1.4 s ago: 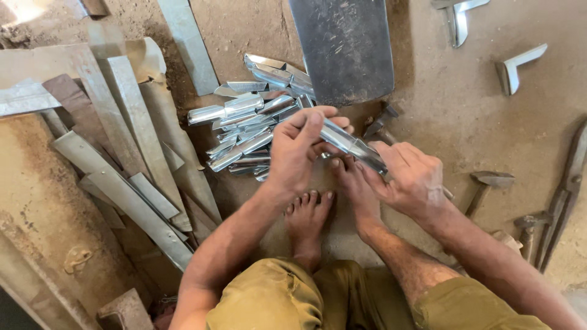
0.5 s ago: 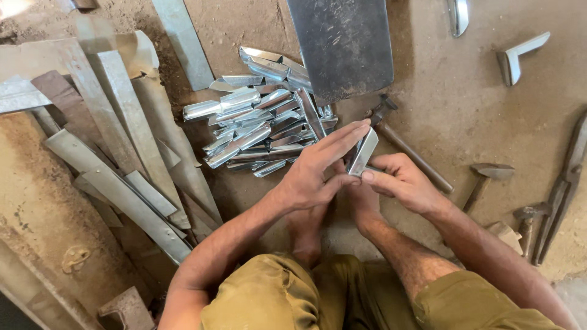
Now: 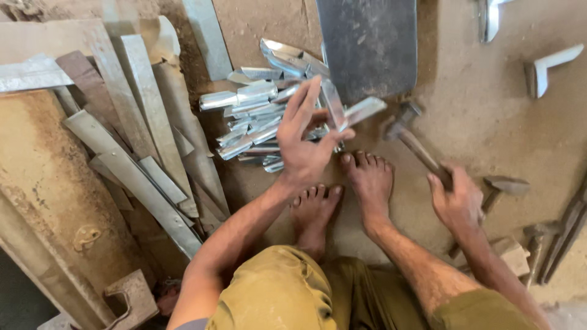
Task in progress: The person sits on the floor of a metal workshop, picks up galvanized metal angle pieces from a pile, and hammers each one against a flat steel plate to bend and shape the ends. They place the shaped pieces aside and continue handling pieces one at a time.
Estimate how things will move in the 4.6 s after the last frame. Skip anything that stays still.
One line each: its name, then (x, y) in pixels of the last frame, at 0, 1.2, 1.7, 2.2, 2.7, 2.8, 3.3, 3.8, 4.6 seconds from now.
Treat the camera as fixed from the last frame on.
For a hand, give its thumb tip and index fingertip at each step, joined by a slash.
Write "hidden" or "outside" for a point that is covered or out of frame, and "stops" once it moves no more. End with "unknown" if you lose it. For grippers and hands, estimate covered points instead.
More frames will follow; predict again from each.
wooden-handled hammer: (422, 151) (371, 147) (363, 139) (375, 123) (400, 122) (452, 114) (461, 102) (449, 73) (455, 95)
galvanized metal angle piece: (347, 115) (345, 83) (343, 73) (340, 88) (343, 92) (344, 51) (361, 43) (364, 79) (357, 30)
left hand: (346, 134)/(316, 85) (348, 108)/(330, 46) (344, 106)/(332, 51) (349, 110)/(331, 49) (349, 116)/(323, 46) (351, 84)/(340, 13) (376, 88)/(360, 14) (375, 117)/(364, 58) (364, 99)/(337, 15)
right hand: (431, 175)/(444, 166) (405, 163)/(420, 142) (407, 159)/(417, 139) (413, 153)/(423, 131) (426, 154)/(438, 132) (445, 160)/(476, 130) (455, 168)/(475, 132) (468, 135)/(483, 90) (479, 155)/(497, 112)

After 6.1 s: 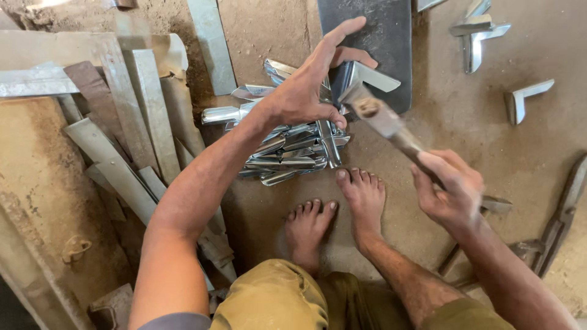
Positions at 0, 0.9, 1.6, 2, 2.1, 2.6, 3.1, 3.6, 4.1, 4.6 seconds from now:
wooden-handled hammer: (404, 140) (415, 110) (411, 87) (403, 97) (418, 81) (379, 160) (371, 145) (373, 146) (408, 139) (371, 149)
galvanized metal angle piece: (360, 78) (352, 80) (355, 79) (352, 82) (349, 78) (356, 125) (341, 105) (343, 105) (334, 108) (339, 104)
left hand: (344, 137)/(353, 26) (351, 133)/(345, 30) (347, 128)/(350, 19) (349, 131)/(355, 22) (348, 132)/(341, 44) (347, 141)/(333, 99) (353, 132)/(333, 77) (354, 123)/(328, 67) (347, 132)/(334, 93) (350, 120)/(332, 73)
right hand: (416, 164)/(429, 148) (436, 138)/(443, 132) (426, 147)/(439, 111) (425, 144)/(440, 115) (433, 147)/(448, 114) (420, 200)/(422, 182) (414, 185)/(404, 168) (409, 179)/(404, 157) (430, 191)/(440, 170) (409, 181)/(403, 162)

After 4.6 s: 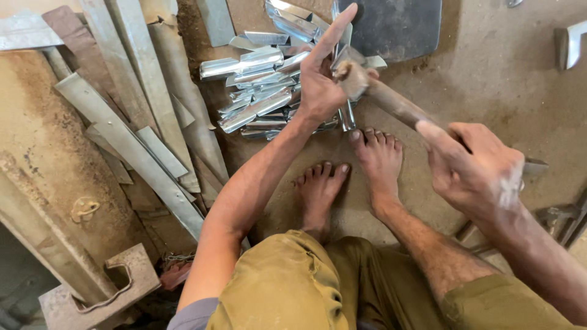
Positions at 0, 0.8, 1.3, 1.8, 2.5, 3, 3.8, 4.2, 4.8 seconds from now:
wooden-handled hammer: (390, 101) (441, 109) (454, 129) (454, 129) (454, 129) (445, 110) (399, 111) (406, 82) (404, 85)
galvanized metal angle piece: (355, 53) (484, 15) (514, 25) stops
galvanized metal angle piece: (347, 114) (347, 114) (340, 109) (364, 112) (381, 129) (360, 79) (356, 44) stops
left hand: (367, 69)/(346, 9) (350, 78)/(350, 61) (343, 125)/(347, 105) (349, 81)/(361, 79) (369, 160)/(393, 96) (363, 99)/(337, 37) (355, 72)/(343, 3) (359, 78)/(346, 5) (351, 78)/(344, 6)
right hand: (433, 138)/(428, 114) (438, 154)/(440, 141) (364, 146)/(379, 100) (368, 137)/(378, 112) (378, 148)/(371, 159) (440, 135)/(464, 123) (411, 139)/(421, 112) (421, 130)/(432, 99) (421, 130)/(431, 102)

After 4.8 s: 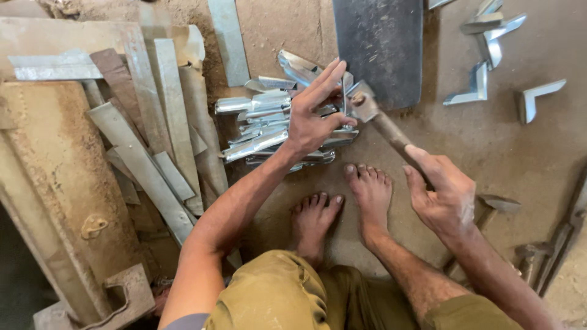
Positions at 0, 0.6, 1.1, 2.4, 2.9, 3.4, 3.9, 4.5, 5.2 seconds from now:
wooden-handled hammer: (391, 131) (458, 126) (454, 123) (405, 134) (457, 141) (440, 125) (420, 87) (445, 83) (408, 125)
galvanized metal angle piece: (348, 94) (374, 47) (374, 120) (376, 72) (383, 81) (372, 74) (372, 82) (342, 78) (345, 103)
left hand: (346, 121)/(342, 66) (382, 97)/(382, 5) (380, 153)/(378, 100) (360, 133)/(374, 21) (397, 80)/(376, 24) (362, 134)/(364, 23) (360, 128)/(376, 22) (358, 131)/(347, 55) (350, 127)/(336, 83)
right hand: (406, 169)/(413, 146) (451, 178)/(481, 150) (479, 187)/(496, 140) (421, 157)/(433, 140) (456, 162)/(479, 151) (449, 145)/(462, 142) (439, 148)/(452, 110) (447, 140)/(467, 105) (427, 169)/(431, 142)

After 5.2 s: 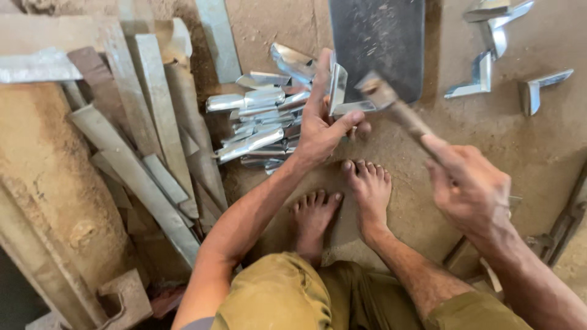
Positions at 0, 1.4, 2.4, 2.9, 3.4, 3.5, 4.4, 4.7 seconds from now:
wooden-handled hammer: (408, 119) (395, 160) (415, 166) (415, 166) (412, 169) (423, 182) (398, 135) (395, 135)
galvanized metal angle piece: (342, 96) (470, 40) stops
galvanized metal angle piece: (244, 100) (243, 100) (363, 144) (377, 171) (349, 101) (350, 102) (346, 97) (345, 92)
left hand: (347, 122)/(332, 76) (276, 109)/(273, 87) (367, 124)/(371, 118) (368, 196)/(380, 136) (353, 123)/(333, 60) (350, 120)/(330, 55) (345, 117)/(340, 60) (345, 115)/(340, 59)
right hand: (427, 164)/(431, 137) (415, 186)/(416, 173) (367, 170)/(379, 156) (380, 184)/(367, 188) (426, 202)/(437, 189) (432, 210)/(448, 193) (415, 177)/(425, 157) (417, 175)/(423, 157)

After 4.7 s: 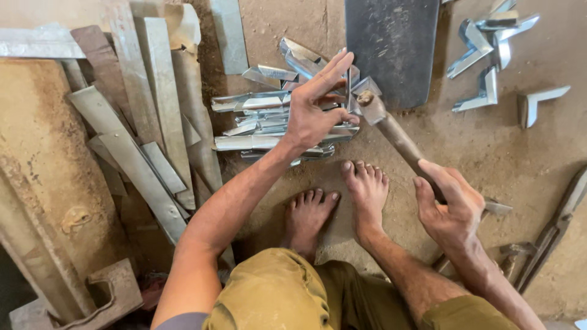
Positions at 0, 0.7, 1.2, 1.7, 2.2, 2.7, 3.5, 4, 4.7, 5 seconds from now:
wooden-handled hammer: (399, 138) (482, 140) (473, 136) (488, 130) (444, 86) (428, 142) (455, 139) (438, 110) (451, 103) (479, 117)
galvanized metal angle piece: (351, 92) (373, 54) (382, 104) (369, 77) (380, 73) (381, 74) (377, 73) (366, 75) (371, 73) (325, 95)
left hand: (348, 115)/(349, 58) (377, 95)/(382, 23) (390, 138)/(400, 67) (370, 133)/(367, 51) (357, 125)/(381, 13) (354, 134)/(385, 9) (371, 129)/(376, 19) (360, 129)/(374, 14) (365, 128)/(379, 5) (362, 142)/(343, 90)
right hand: (415, 178)/(423, 161) (451, 179)/(489, 157) (479, 199)/(500, 165) (496, 190)/(519, 161) (447, 142)/(464, 116) (432, 166)/(445, 154) (460, 153)/(476, 154) (430, 150)/(447, 135) (450, 147)/(465, 124) (458, 163)/(492, 134)

